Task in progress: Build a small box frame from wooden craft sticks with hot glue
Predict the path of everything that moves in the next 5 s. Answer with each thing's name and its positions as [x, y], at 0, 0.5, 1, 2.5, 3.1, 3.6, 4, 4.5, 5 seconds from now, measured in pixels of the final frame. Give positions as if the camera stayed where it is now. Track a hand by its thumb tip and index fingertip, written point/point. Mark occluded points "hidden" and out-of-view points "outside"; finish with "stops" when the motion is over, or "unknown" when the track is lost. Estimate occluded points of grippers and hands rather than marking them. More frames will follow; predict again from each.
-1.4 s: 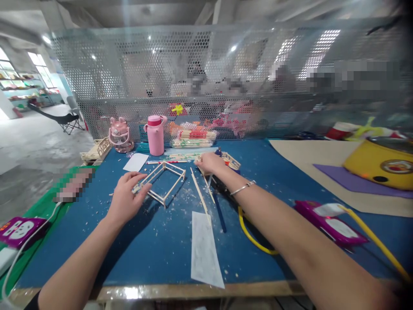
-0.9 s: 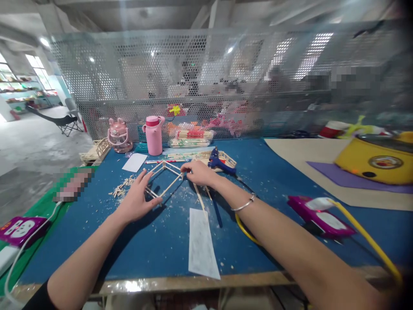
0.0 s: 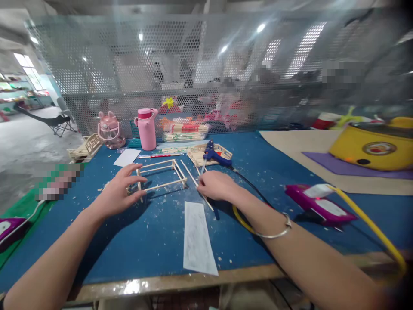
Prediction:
thin wooden stick: [192, 176] [192, 176] hidden [164, 181] [172, 171] [161, 179] [162, 189] stops
left hand: [144, 189]/[146, 181] [140, 181]/[141, 180] [138, 173]/[139, 171] [147, 180]/[145, 182] [142, 179]/[143, 180] [138, 176]/[140, 178] [129, 171]/[135, 170] [137, 196]/[135, 198] [139, 193]/[139, 195]

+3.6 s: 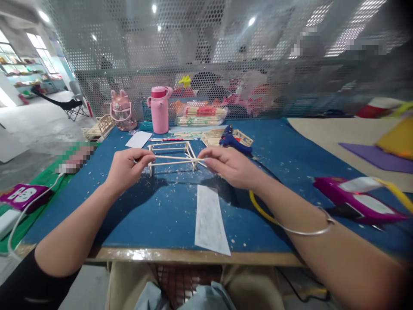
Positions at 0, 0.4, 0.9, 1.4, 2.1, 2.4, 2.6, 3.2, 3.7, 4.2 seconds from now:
thin wooden stick: [177, 158] [177, 170] [176, 174] [176, 172] stops
left hand: [153, 155]/[154, 158] [143, 150]/[149, 150] [150, 177]/[148, 179] [152, 174]/[151, 176] [152, 172]/[151, 176] [151, 173]/[151, 176] [152, 173]/[151, 176] [152, 174]/[146, 177] [147, 175]/[138, 180] [157, 171]/[147, 179]
right hand: [205, 159]/[199, 162] [207, 174]/[206, 179] [203, 171]/[200, 174] [201, 170]/[198, 172] [199, 168]/[197, 169] stops

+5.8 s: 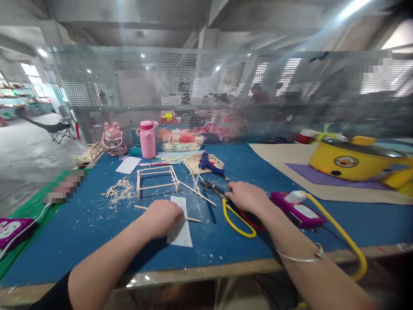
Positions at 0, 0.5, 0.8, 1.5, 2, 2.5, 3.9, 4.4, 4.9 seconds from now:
thin wooden stick: [168, 214] [176, 197] [179, 192] [163, 177] [157, 175] [159, 177] [163, 186] [169, 186] [171, 194]
blue-handled cutting pliers: [216, 189] [206, 161] [184, 154] [209, 158] [180, 176] [180, 181] [180, 188] [193, 169] [201, 192]
left hand: [177, 217]/[176, 224] [181, 195]/[186, 199] [180, 190]/[182, 200] [165, 175]/[169, 184] [162, 171]/[162, 179] [162, 174]/[163, 182] [171, 183]/[168, 197] [171, 185]/[169, 198] [172, 197]/[180, 184]
right hand: [225, 192]/[229, 197] [223, 161]/[221, 161] [196, 173]/[194, 164] [200, 182]/[188, 161] [195, 190]/[181, 172] [196, 195]/[179, 176] [188, 199]/[181, 192] [198, 186]/[190, 183] [203, 208]/[205, 187]

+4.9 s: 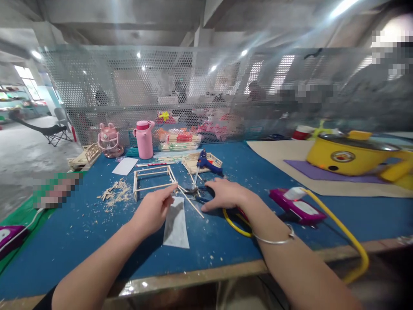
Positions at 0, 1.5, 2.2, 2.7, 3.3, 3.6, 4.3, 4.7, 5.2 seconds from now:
thin wooden stick: [169, 195] [156, 195] [164, 183] [183, 225] [157, 196] [158, 193] [156, 193] [156, 191] [166, 197]
blue-handled cutting pliers: [200, 192] [208, 183] stops
left hand: [170, 198]/[178, 184] [138, 199]/[133, 199] [141, 183]/[137, 180] [149, 181]/[150, 180] [140, 185]/[142, 181] [129, 185]/[132, 176] [138, 198]/[135, 173] [138, 195]/[135, 174] [139, 195]/[135, 176]
right hand: [202, 208]/[204, 186] [175, 190]/[174, 193] [184, 181]/[186, 184] [201, 220]/[207, 222] [178, 192]/[177, 195] [176, 191]/[176, 193] [174, 190]/[173, 192] [173, 187]/[171, 190] [183, 191]/[184, 194]

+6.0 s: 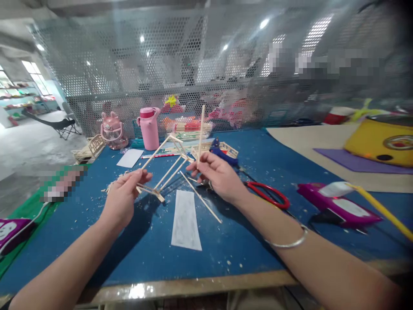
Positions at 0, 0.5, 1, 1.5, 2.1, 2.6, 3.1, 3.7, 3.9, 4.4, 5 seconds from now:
wooden stick box frame: [165, 167] [183, 176] [169, 158] [166, 165] [167, 168] [165, 170] [158, 172] [160, 180] stops
thin wooden stick: [201, 138] [211, 120] [205, 131] [176, 160] [172, 165] [171, 172] [173, 173] [176, 169] [161, 172] stops
left hand: [144, 169]/[147, 174] [172, 200]/[171, 191] [170, 163]/[166, 163] [168, 172]/[165, 171] [169, 176]/[167, 175] [158, 165]/[153, 153] [153, 160]/[150, 156] [140, 161]/[143, 157] stops
right hand: [195, 160]/[197, 164] [199, 144]/[200, 146] [189, 157]/[192, 159] [175, 186]/[178, 192] [173, 191]/[175, 195] [173, 193]/[173, 197] [174, 191]/[174, 197] [181, 180]/[179, 184] [179, 181]/[178, 186] [177, 184]/[178, 192] [176, 188]/[178, 196]

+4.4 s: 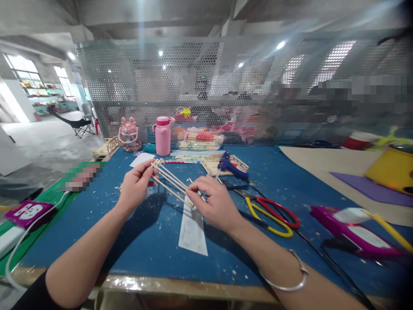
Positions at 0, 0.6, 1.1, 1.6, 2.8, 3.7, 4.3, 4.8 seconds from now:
wooden stick box frame: [173, 183] [173, 183] [174, 184] [172, 183] [161, 170] [149, 170] stops
thin wooden stick: [174, 178] [174, 178] [174, 179] [173, 178] [186, 157] [161, 188] [180, 195] [193, 200]
blue-handled cutting pliers: [235, 189] [235, 189] [235, 189] [235, 189] [235, 189] [235, 189] [235, 189] [223, 194]
left hand: [158, 167]/[157, 161] [157, 166]/[157, 162] [156, 165]/[154, 161] [155, 164]/[154, 161] [160, 166]/[166, 156] [192, 193]/[209, 186] [198, 220]/[208, 218] [189, 202]/[195, 203]
right hand: [189, 189]/[190, 197] [188, 193]/[189, 201] [197, 178]/[190, 190] [190, 195]/[192, 203] [194, 180]/[196, 186] [200, 192]/[202, 197] [230, 181]/[237, 188] [232, 211]/[238, 211]

